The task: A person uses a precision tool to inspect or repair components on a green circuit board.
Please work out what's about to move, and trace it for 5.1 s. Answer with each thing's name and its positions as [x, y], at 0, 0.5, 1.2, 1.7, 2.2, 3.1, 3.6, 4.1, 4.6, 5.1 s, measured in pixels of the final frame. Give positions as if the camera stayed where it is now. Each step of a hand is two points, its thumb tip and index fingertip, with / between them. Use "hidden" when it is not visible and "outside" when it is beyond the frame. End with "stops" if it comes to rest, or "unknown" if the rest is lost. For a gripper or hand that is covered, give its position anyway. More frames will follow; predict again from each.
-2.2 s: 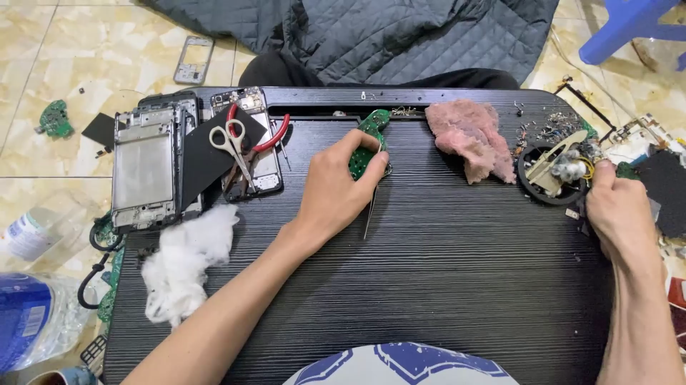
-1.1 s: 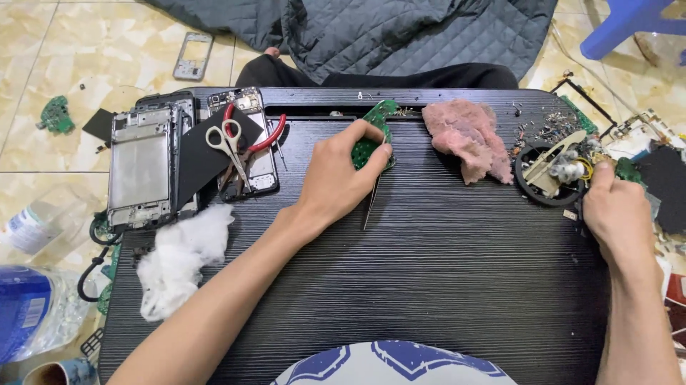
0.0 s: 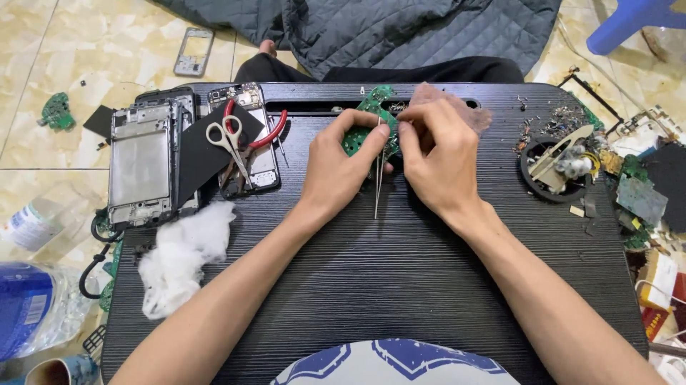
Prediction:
metal tweezers: [378, 171] [376, 168] [380, 166] [420, 141] [455, 128] [441, 128] [441, 126] [438, 127] [438, 126] [434, 124]
pink cloth: [456, 110] [490, 123] [497, 130] stops
left hand: [386, 133]/[387, 128] [389, 130]/[389, 123] [372, 144]/[387, 108] [359, 127]/[349, 86] [366, 122]/[347, 95] [367, 127]/[348, 100] [370, 129]/[359, 104] stops
right hand: [405, 121]/[399, 116] [423, 120]/[416, 112] [396, 153]/[375, 136] [393, 142]/[414, 111] [415, 115]/[411, 107] [397, 129]/[404, 115] [394, 124]/[404, 113] [388, 125]/[400, 115] [389, 122]/[399, 111] [390, 118]/[399, 110]

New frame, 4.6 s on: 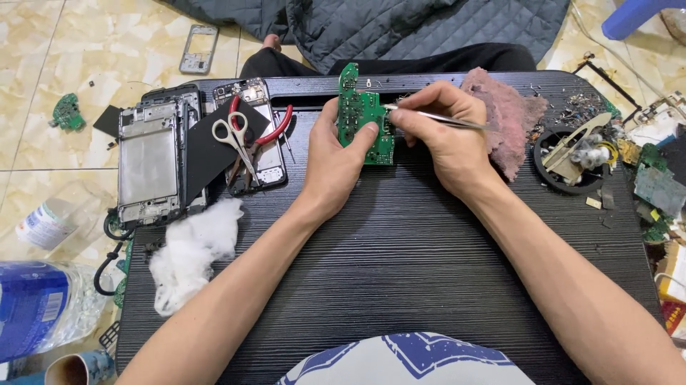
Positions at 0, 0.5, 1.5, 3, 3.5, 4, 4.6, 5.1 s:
metal tweezers: [441, 118] [436, 115] [429, 121] [431, 120] [426, 122] [428, 121] [433, 121] [427, 126]
right hand: [391, 114]/[401, 103] [391, 110]/[400, 102] [385, 120]/[402, 103] [389, 120]/[402, 111] [383, 125]/[395, 115] [387, 122]/[398, 114] [384, 123]/[401, 113] [380, 127]/[396, 122]

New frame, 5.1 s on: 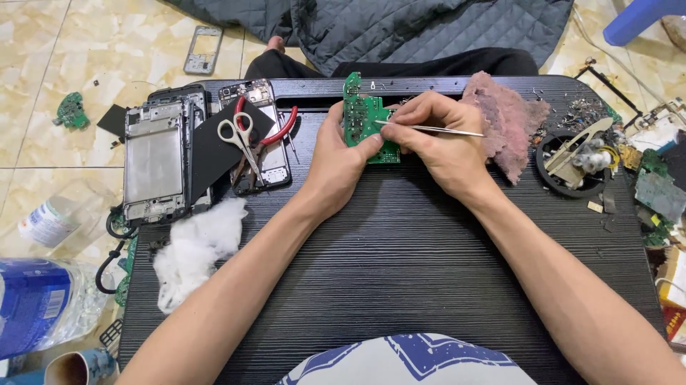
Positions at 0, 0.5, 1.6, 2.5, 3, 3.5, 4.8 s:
metal tweezers: [430, 128] [429, 127] [427, 128] [455, 111] [459, 110] [464, 108] [435, 124]
left hand: [382, 139]/[365, 98] [380, 139]/[364, 98] [380, 138]/[362, 96] [367, 116]/[360, 93] [372, 128]/[350, 98] [387, 130]/[378, 94] [385, 137]/[382, 113]
right hand: [383, 129]/[399, 124] [379, 130]/[396, 126] [379, 129]/[395, 126] [414, 113]/[423, 100] [420, 104]/[426, 96] [428, 96]/[428, 85] [393, 114]/[411, 122]

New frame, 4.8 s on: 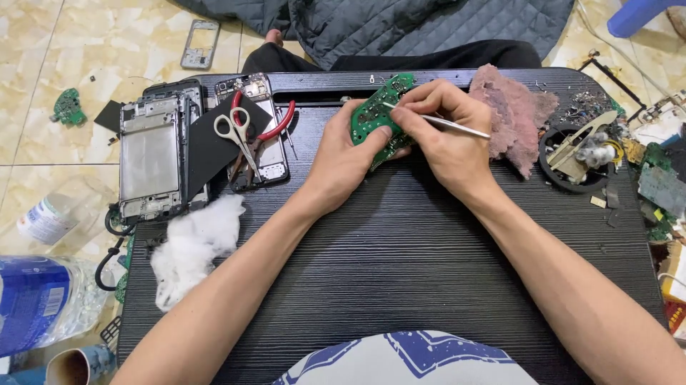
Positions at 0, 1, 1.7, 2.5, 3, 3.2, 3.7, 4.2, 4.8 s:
right hand: [393, 109]/[412, 117] [382, 115]/[399, 124] [386, 111]/[405, 119] [390, 113]/[409, 119] [395, 110]/[412, 117] [392, 109]/[411, 117] [386, 118]/[403, 124] [379, 122]/[399, 128] [396, 108]/[414, 111]

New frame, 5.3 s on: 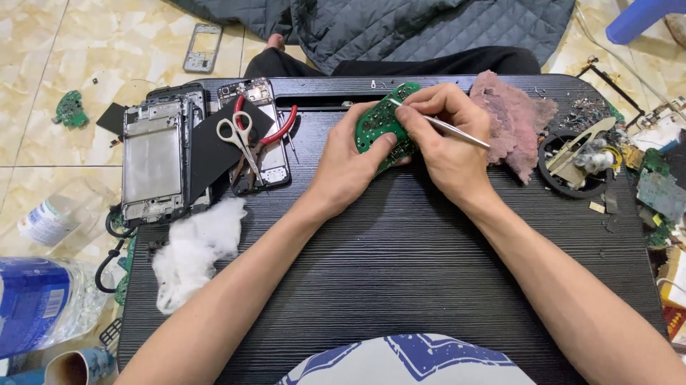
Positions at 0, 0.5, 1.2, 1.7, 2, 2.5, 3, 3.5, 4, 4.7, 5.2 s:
metal tweezers: [439, 124] [433, 126] [427, 129] [423, 130] [435, 121] [437, 120] [437, 115] [439, 120] [443, 121] [435, 129] [428, 129]
right hand: [397, 108]/[413, 115] [387, 113]/[404, 121] [387, 116]/[402, 122] [380, 122]/[397, 127] [393, 109]/[408, 116] [397, 108]/[413, 115] [393, 105]/[411, 111] [397, 112]/[410, 115] [403, 114]/[416, 116] [394, 124]/[411, 116] [389, 125]/[405, 122]

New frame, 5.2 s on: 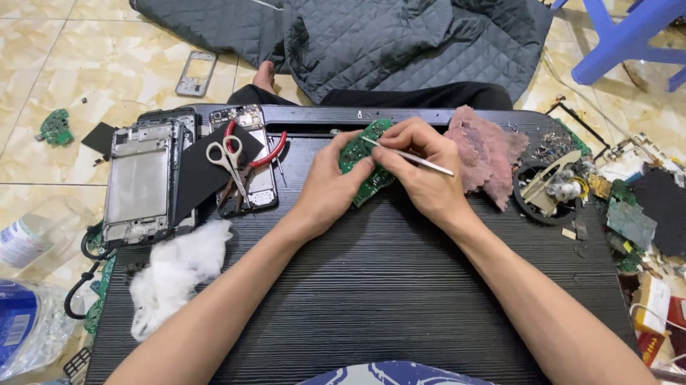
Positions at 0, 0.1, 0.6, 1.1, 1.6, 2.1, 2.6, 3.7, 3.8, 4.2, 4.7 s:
metal tweezers: [407, 156] [414, 151] [409, 156] [415, 153] [418, 149] [414, 152] [410, 153] [412, 153] [406, 155] [420, 146] [423, 144]
right hand: [372, 151]/[386, 149] [379, 146]/[390, 145] [374, 148]/[387, 146] [380, 147]/[393, 147] [380, 144]/[393, 144] [376, 145]/[390, 145] [373, 148]/[388, 146] [373, 146]/[386, 149] [367, 153]/[381, 153] [382, 138]/[392, 145] [386, 135]/[395, 142]

